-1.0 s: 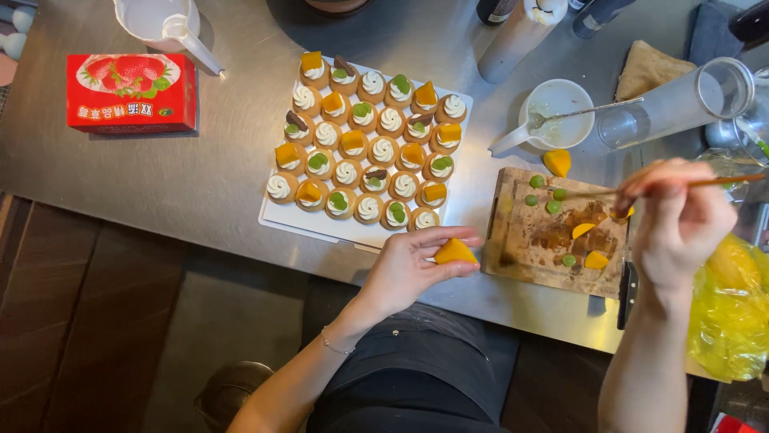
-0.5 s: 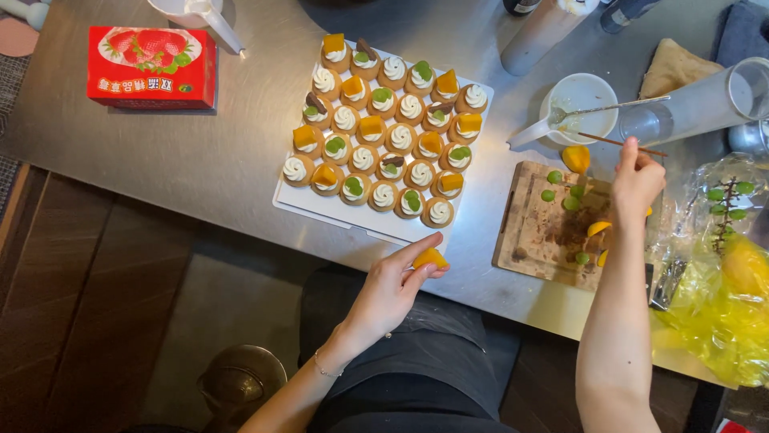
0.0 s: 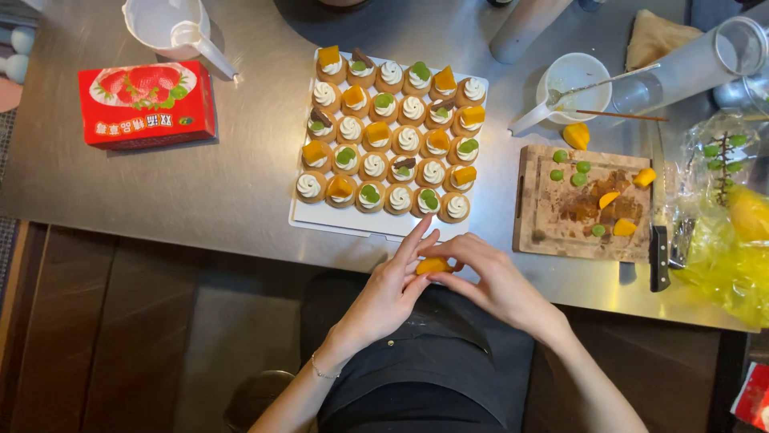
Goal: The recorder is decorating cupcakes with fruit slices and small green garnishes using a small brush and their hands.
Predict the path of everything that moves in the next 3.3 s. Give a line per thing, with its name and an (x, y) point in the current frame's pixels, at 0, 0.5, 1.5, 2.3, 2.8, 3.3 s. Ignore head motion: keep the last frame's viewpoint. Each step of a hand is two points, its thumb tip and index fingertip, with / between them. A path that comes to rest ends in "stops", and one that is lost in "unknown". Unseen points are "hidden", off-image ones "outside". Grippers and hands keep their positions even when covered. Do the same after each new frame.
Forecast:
yellow mango slice: (433, 266) (421, 256) (399, 185) (413, 186) (400, 195) (397, 199)
left hand: (428, 276)/(424, 213) (373, 278)/(379, 239) (272, 246)/(271, 221) (277, 231)/(277, 208) (275, 236)/(273, 213) (279, 230)/(278, 209)
right hand: (438, 279)/(428, 249) (419, 270)/(423, 251) (406, 195)/(405, 178) (416, 197)/(419, 180) (409, 200)/(405, 187) (402, 201)/(405, 174)

